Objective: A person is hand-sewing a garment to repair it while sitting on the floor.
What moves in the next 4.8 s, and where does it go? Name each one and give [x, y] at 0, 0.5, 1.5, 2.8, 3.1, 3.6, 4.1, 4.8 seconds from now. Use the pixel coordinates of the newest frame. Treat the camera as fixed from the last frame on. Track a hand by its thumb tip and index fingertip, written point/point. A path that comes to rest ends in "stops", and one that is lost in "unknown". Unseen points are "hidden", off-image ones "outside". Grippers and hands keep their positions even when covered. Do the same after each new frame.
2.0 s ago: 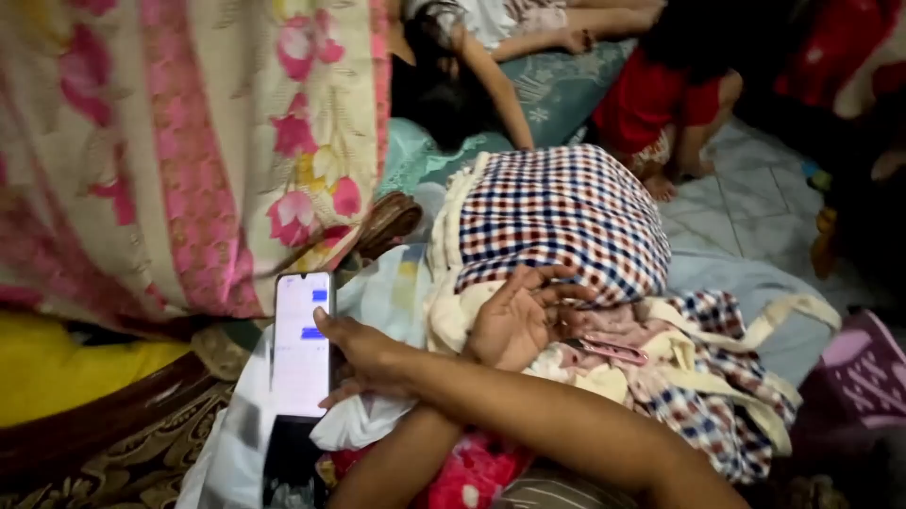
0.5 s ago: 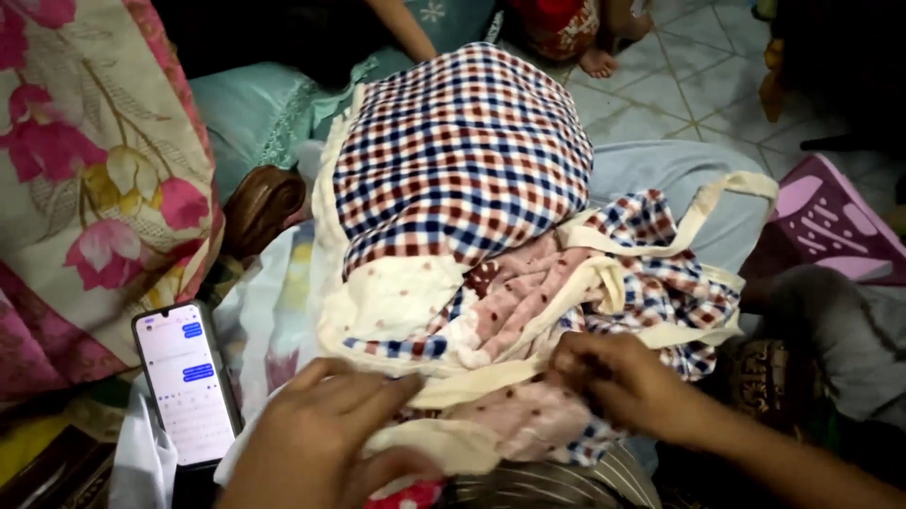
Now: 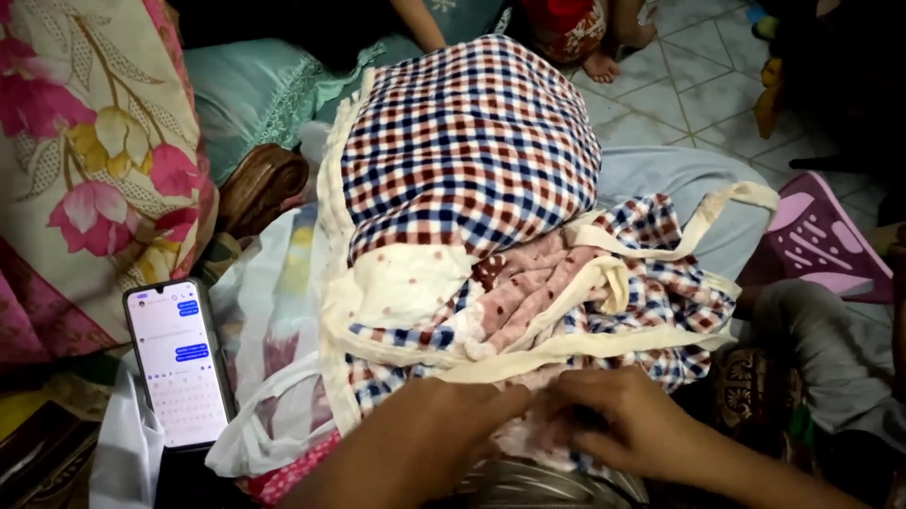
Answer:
pink dotted and plaid garment with cream trim: [566, 332] [549, 340] [548, 323] [557, 324] stops
small pink thread snips: hidden hidden [590, 339] [553, 377] [552, 380] hidden hidden [602, 386]
left hand: [485, 456]/[540, 391] [420, 449]/[455, 427] [509, 383]/[526, 369] [503, 388]/[514, 380] [504, 389]/[515, 381] [510, 393]/[515, 388] [501, 384]/[503, 387] [503, 392]/[536, 389]
right hand: [576, 440]/[544, 419] [517, 432]/[515, 465] [561, 368]/[555, 368] [552, 395]/[547, 395] [553, 398]/[552, 395] [546, 400]/[548, 397] [559, 391]/[558, 390] [588, 420]/[567, 396]

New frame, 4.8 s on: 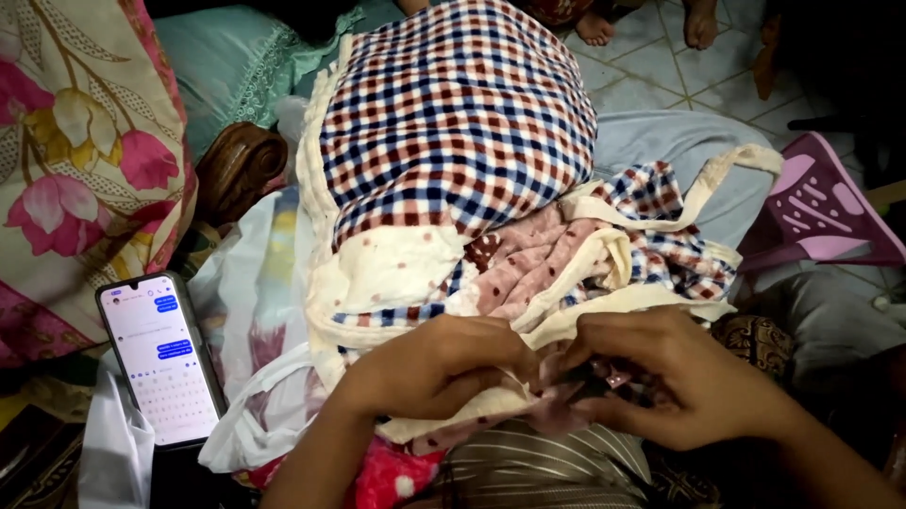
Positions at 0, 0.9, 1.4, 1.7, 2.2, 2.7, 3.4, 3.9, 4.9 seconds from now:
small pink thread snips: [602, 376] [582, 393] [580, 400] [593, 370] [579, 332] [594, 347] [572, 384] [582, 364] [599, 332]
left hand: [495, 380]/[529, 376] [515, 398]/[532, 395] [514, 397]/[535, 388] [509, 390]/[523, 393] [486, 381]/[510, 386] [487, 374]/[518, 384] [482, 369]/[526, 367] [491, 373]/[530, 367] [492, 387]/[509, 386]
right hand: [585, 408]/[563, 383] [570, 415]/[547, 409] [551, 426]/[548, 422] [555, 425]/[544, 373] [545, 391]/[550, 380] [560, 404]/[567, 384] [570, 403]/[576, 378] [552, 396]/[580, 387] [561, 375]/[561, 369]

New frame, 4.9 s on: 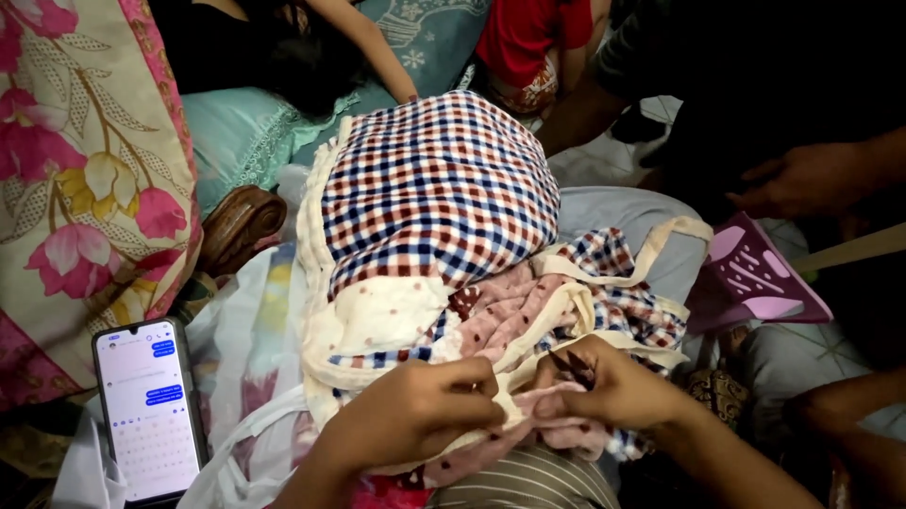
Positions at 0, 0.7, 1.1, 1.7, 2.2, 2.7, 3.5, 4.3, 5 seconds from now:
small pink thread snips: [576, 372] [583, 411] hidden hidden hidden hidden hidden [562, 403] [580, 389]
left hand: [478, 422]/[494, 421] [504, 409]/[519, 405] [511, 415]/[525, 408] [517, 419]/[529, 413] [520, 429]/[534, 419] [506, 426]/[520, 424] [514, 432]/[534, 420] [511, 424]/[510, 418] [519, 446]/[541, 419]
right hand: [543, 414]/[542, 408] [570, 434]/[556, 413] [556, 435]/[549, 420] [550, 442]/[563, 432] [550, 446]/[555, 437] [545, 455]/[559, 447] [549, 443]/[559, 432] [536, 459]/[529, 427] [551, 434]/[562, 433]

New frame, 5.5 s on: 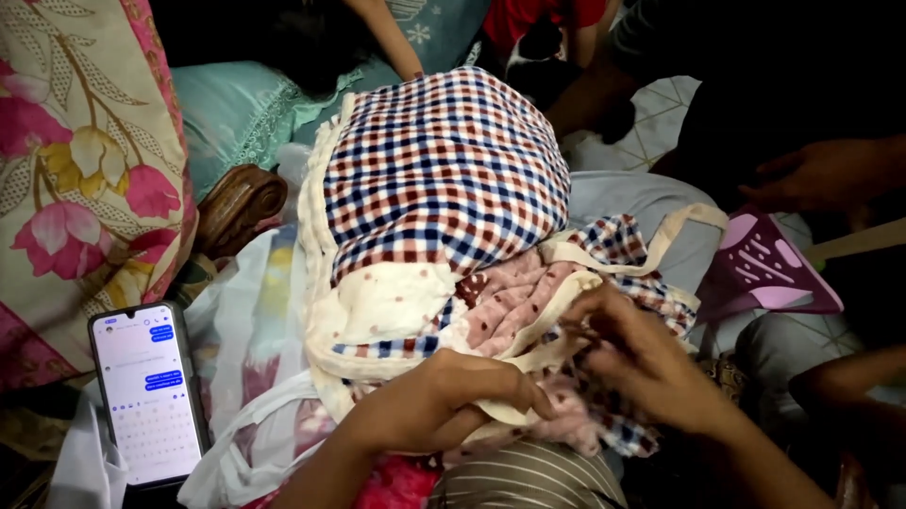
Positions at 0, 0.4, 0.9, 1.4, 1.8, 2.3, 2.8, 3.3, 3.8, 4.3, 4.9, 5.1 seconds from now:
pink dotted and plaid garment with cream trim: [544, 339] [562, 329] [559, 348] [546, 355] [556, 343] [552, 339] [547, 344] [551, 340] [549, 337] stops
small pink thread snips: [595, 344] [591, 367] [586, 401] [580, 438] [565, 413] [557, 422] [556, 422] [556, 423] [577, 431] [577, 376] [583, 373] [565, 364]
left hand: [470, 420]/[536, 412] [491, 425]/[526, 421] [484, 429]/[528, 433] [502, 424]/[520, 417] [480, 425]/[526, 406] [477, 424]/[523, 414] [494, 441]/[523, 425] [492, 437]/[529, 420] [495, 432]/[526, 420] [456, 390]/[474, 401] [501, 422]/[521, 411] [500, 433]/[517, 438]
right hand: [585, 353]/[565, 324] [572, 434]/[553, 418] [584, 485]/[558, 463] [575, 465]/[559, 407] [557, 430]/[571, 400] [547, 437]/[565, 405] [552, 440]/[572, 417] [543, 440]/[561, 409] [552, 456]/[568, 415] [535, 418]/[536, 414] [543, 403]/[543, 410] [539, 402]/[533, 397]

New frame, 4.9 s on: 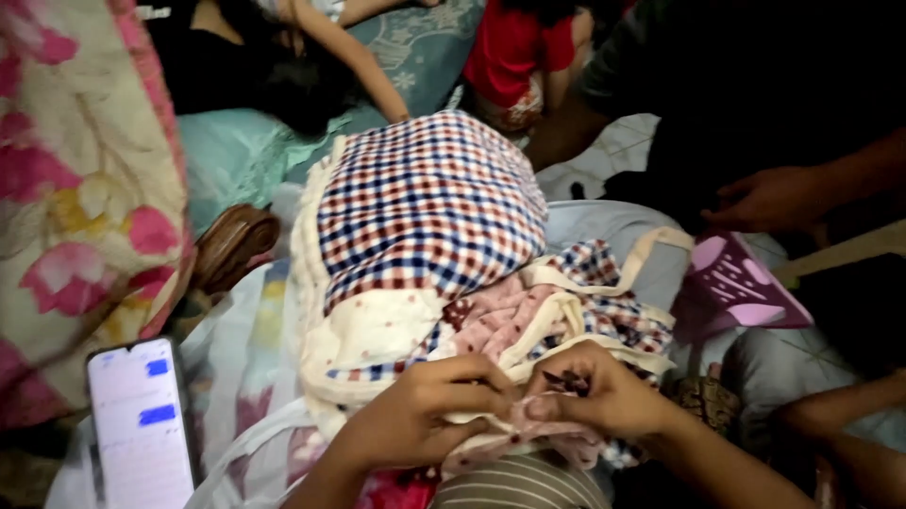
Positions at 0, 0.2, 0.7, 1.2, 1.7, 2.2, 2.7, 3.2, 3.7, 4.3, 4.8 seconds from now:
small pink thread snips: [568, 382] [552, 375] [544, 388] [535, 403] [529, 415] [532, 414] [551, 402] [567, 392] [582, 371] [587, 378] [580, 412]
left hand: [489, 431]/[507, 419] [487, 441]/[504, 445] [491, 404]/[502, 401] [488, 419]/[508, 405] [473, 425]/[512, 411] [471, 426]/[507, 410] [469, 432]/[512, 419] [501, 435]/[514, 422] [481, 445]/[493, 432] [474, 438]/[512, 401] [474, 419]/[509, 404]
right hand: [530, 412]/[531, 420] [528, 413]/[522, 408] [610, 384]/[581, 362] [521, 421]/[548, 393] [515, 432]/[541, 401] [520, 430]/[545, 397] [511, 442]/[540, 407] [538, 438]/[533, 372] [548, 410]/[553, 405] [550, 394]/[544, 399] [555, 432]/[558, 399]

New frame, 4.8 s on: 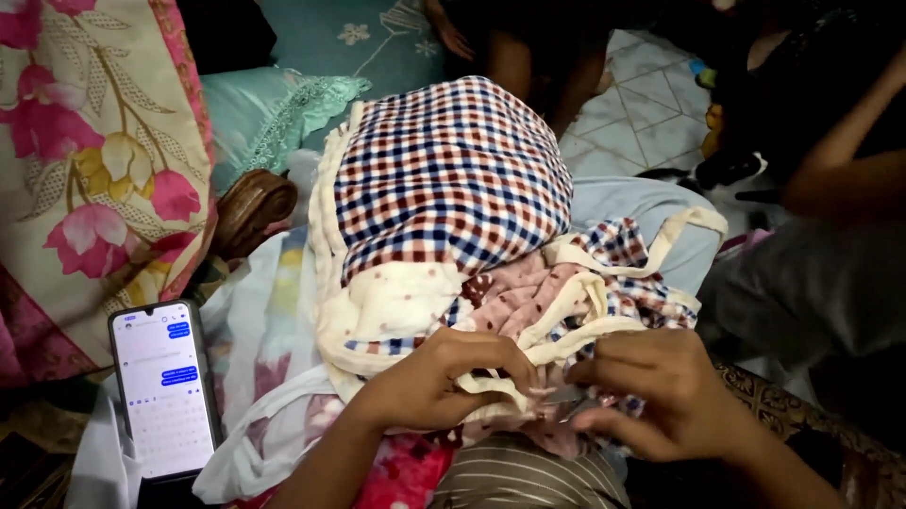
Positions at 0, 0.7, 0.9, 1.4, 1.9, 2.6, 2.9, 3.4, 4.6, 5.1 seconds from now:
small pink thread snips: [595, 400] [556, 403] [552, 404] [548, 406] [558, 389] [570, 370] [570, 352] [587, 353] [596, 376] [562, 369]
left hand: [485, 404]/[521, 390] [500, 416]/[526, 404] [505, 417]/[523, 410] [483, 416]/[519, 407] [493, 420]/[520, 412] [481, 393]/[515, 397] [508, 389]/[525, 391] [501, 402]/[527, 408] [477, 379]/[520, 367] [477, 382]/[521, 369]
right hand: [569, 419]/[571, 386] [548, 416]/[559, 391] [545, 416]/[560, 395] [543, 416]/[560, 394] [540, 415]/[554, 390] [532, 402]/[522, 383] [551, 396]/[552, 379] [562, 392]/[553, 390] [573, 403]/[566, 372] [545, 388]/[569, 367]

